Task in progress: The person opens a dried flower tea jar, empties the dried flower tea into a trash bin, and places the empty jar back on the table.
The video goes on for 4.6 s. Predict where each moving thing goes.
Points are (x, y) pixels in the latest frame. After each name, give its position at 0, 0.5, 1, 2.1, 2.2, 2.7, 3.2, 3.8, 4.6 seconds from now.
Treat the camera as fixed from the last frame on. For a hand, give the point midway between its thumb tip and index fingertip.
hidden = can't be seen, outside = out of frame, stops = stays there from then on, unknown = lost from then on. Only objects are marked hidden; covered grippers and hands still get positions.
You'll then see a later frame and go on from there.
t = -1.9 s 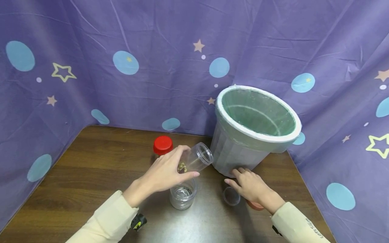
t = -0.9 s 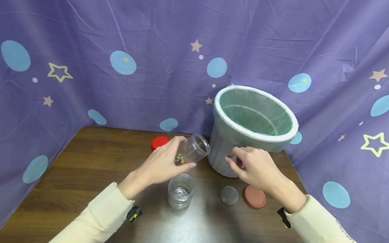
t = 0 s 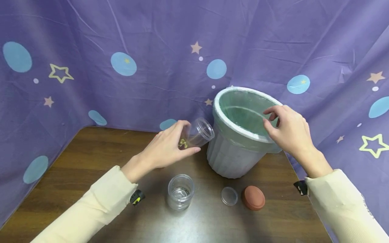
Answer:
tall clear plastic tea jar: (196, 135) (194, 125) (194, 119) (206, 89) (209, 88) (216, 98) (220, 99) (225, 101) (229, 103)
left hand: (190, 137) (189, 128) (189, 122) (202, 91) (204, 91) (209, 97) (210, 95) (216, 95) (225, 94)
right hand: (261, 117) (285, 111) (284, 130) stops

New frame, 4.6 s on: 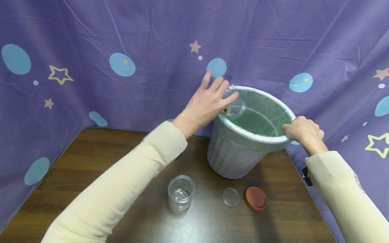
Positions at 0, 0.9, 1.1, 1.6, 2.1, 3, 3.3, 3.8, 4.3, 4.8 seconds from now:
tall clear plastic tea jar: (229, 103) (228, 101) (227, 101) (223, 100) (220, 98) (227, 101) (228, 103) (230, 104) (230, 105) (227, 97)
left hand: (224, 93) (218, 93) (216, 97) (207, 99) (210, 100) (211, 96) stops

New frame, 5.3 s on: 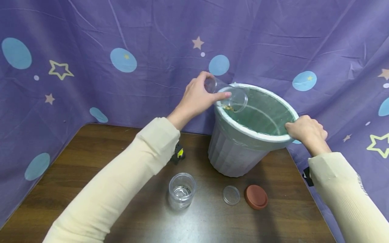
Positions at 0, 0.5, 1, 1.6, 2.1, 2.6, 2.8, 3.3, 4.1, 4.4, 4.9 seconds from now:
tall clear plastic tea jar: (227, 94) (229, 94) (231, 94) (234, 98) (238, 102) (236, 101) (236, 100) (234, 99) (229, 98) stops
left hand: (217, 86) (222, 80) (228, 81) (235, 86) (238, 98) (237, 97) (235, 95) (229, 91) (218, 92) (219, 98) (218, 98)

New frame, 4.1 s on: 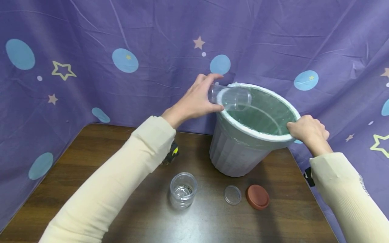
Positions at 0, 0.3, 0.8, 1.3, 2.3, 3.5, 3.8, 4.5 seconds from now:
tall clear plastic tea jar: (230, 97) (230, 97) (228, 96) (226, 96) (207, 91) (197, 120) (196, 125) (196, 137)
left hand: (219, 92) (221, 97) (220, 98) (223, 94) (203, 83) (193, 111) (192, 116) (192, 128)

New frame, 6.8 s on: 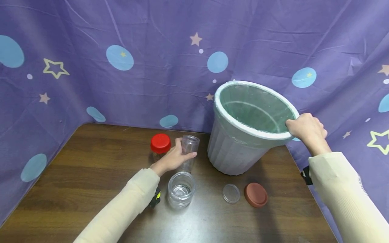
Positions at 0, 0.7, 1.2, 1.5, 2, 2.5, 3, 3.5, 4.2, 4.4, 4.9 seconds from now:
left hand: (185, 146) (186, 150) (184, 153) (184, 154) (184, 156) (184, 157) stops

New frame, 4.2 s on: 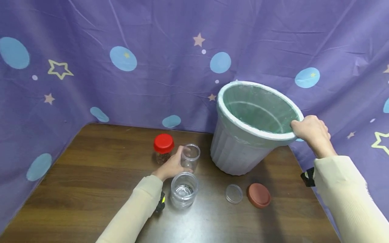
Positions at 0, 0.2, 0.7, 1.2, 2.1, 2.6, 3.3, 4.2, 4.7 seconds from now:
left hand: (187, 161) (187, 161) (186, 160) (185, 157) (188, 152) (187, 140) (173, 128) (151, 125) (152, 141)
right hand: (295, 128) (293, 131) (289, 127) (290, 122) (301, 115) (287, 109) (263, 109) (229, 106) (212, 120)

